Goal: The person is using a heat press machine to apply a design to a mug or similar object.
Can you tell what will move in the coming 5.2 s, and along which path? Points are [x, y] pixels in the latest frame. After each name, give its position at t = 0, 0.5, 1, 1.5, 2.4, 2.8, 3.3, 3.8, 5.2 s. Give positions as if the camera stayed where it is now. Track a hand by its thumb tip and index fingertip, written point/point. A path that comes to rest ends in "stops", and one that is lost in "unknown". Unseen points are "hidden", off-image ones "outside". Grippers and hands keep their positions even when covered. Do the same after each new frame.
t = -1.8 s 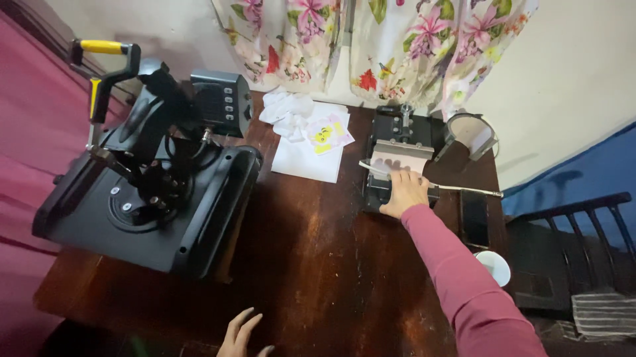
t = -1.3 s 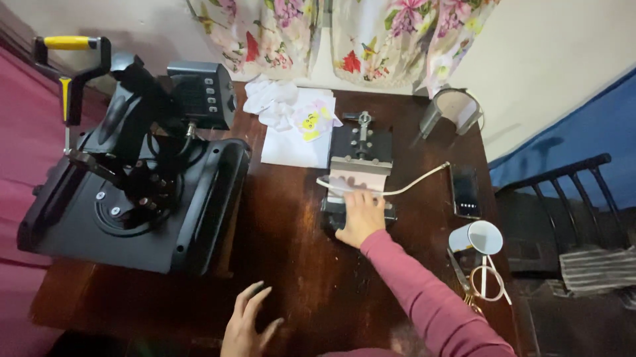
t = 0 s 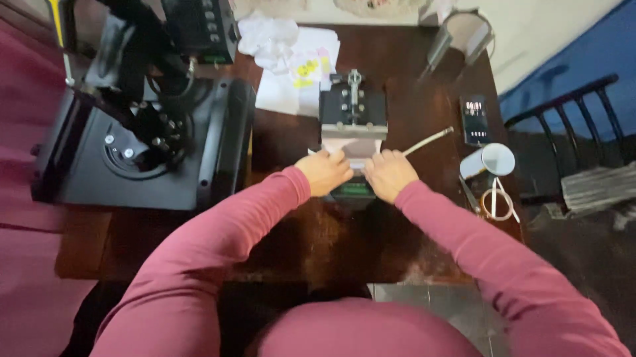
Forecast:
left hand: [336, 180]/[341, 172] [351, 178]/[340, 165] [342, 171]/[342, 165] [337, 171]/[334, 162] [344, 175]/[331, 170] [346, 173]/[336, 171] [338, 171]/[338, 166] stops

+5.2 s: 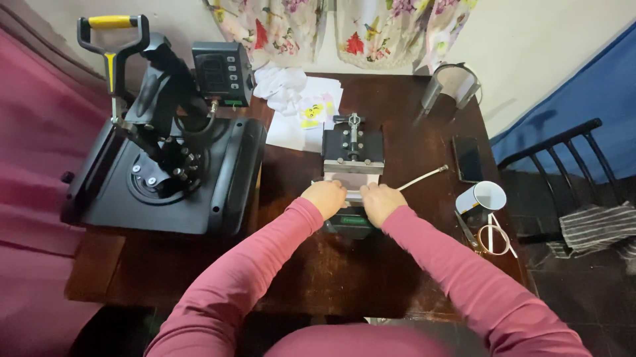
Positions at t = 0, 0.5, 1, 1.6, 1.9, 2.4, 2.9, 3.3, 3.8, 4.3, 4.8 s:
left hand: [344, 203]/[340, 196] [343, 215]/[334, 198] [336, 205]/[338, 200] [347, 215]/[329, 199] [342, 208]/[334, 197] [344, 209]/[332, 200] [342, 216]/[339, 199] [343, 206]/[333, 197] [338, 213]/[347, 199] [326, 203]/[329, 187] [290, 224]/[292, 213]
right hand: [369, 201]/[370, 197] [369, 212]/[367, 192] [364, 208]/[375, 201] [362, 212]/[371, 193] [362, 215]/[363, 195] [363, 208]/[367, 200] [368, 213]/[365, 197] [364, 203]/[363, 202] [371, 208]/[367, 200] [363, 211]/[366, 203] [408, 224]/[406, 219]

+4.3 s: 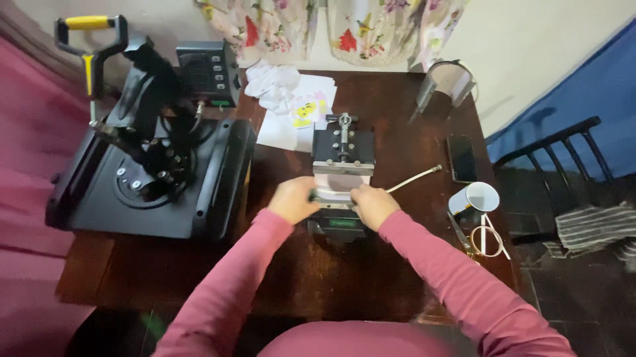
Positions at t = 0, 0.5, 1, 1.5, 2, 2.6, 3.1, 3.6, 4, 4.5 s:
small metal thumb screw: hidden [406, 220] [399, 235] stops
left hand: [316, 202]/[320, 186] [283, 223]/[285, 212] [287, 224]/[285, 214] [329, 159]/[329, 157] [334, 154]/[324, 162] [325, 163]/[328, 160] [331, 157]/[324, 162] [328, 162]/[327, 161] [331, 155]/[323, 157] [334, 156]/[323, 162]
right hand: [355, 210]/[358, 202] [402, 222]/[400, 217] [394, 204]/[397, 199] [354, 162]/[361, 167] [354, 161]/[357, 160] [350, 162]/[360, 164] [353, 164]/[349, 160] [352, 164]/[361, 167] [355, 166]/[354, 157] [351, 163]/[348, 159]

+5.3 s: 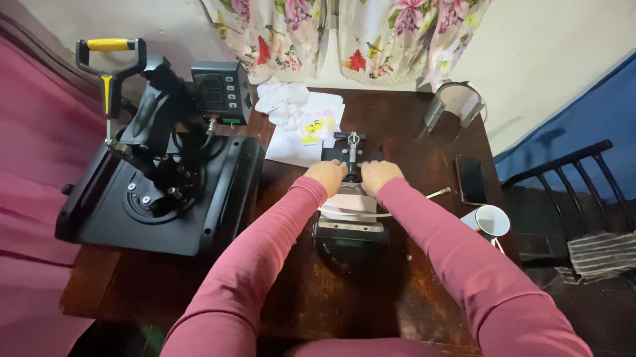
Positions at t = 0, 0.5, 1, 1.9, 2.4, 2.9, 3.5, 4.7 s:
left hand: [339, 182]/[338, 172] [341, 184]/[337, 173] [335, 184]/[335, 180] [342, 186]/[339, 177] [337, 185]/[339, 177] [338, 182]/[337, 177] [349, 190]/[338, 175] [294, 201]/[293, 196]
right hand: [367, 184]/[368, 178] [362, 187]/[364, 176] [366, 187]/[361, 177] [366, 182]/[361, 175] [364, 188]/[366, 180] [367, 186]/[362, 177] [367, 183]/[366, 182] [395, 196]/[396, 191]

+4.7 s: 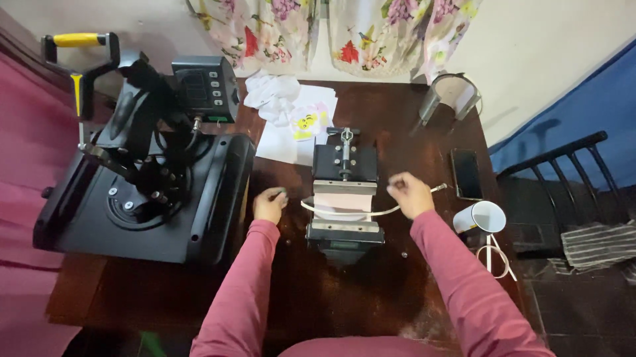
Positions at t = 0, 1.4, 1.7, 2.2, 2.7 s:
narrow mug heating sleeve with cord: [344, 205] [342, 203] [342, 204] [345, 203] [366, 203]
left hand: [285, 194]/[285, 189] [307, 228]/[308, 182] [306, 227]/[311, 184] [315, 215]/[315, 192] [325, 214]/[329, 196]
right hand: [389, 188]/[389, 183] [373, 233]/[373, 191] [367, 234]/[375, 187] [370, 221]/[375, 201] [393, 214]/[399, 195]

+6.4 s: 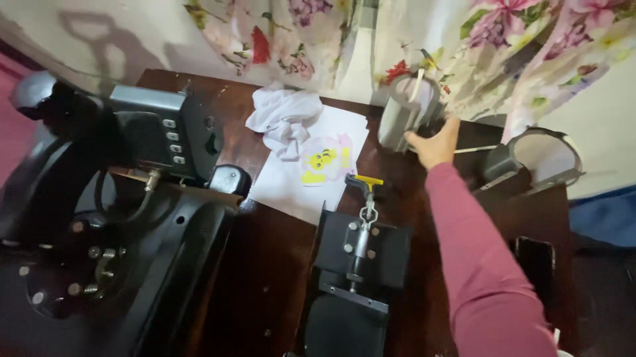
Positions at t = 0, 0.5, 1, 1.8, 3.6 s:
narrow mug heating sleeve with cord: [409, 111] [407, 132] [407, 132] [407, 132] hidden
wide mug heating sleeve with cord: [537, 162] [529, 158] [572, 229] outside outside
right hand: [407, 132]/[442, 111] [479, 158]/[507, 153] [630, 239]/[628, 233] outside outside

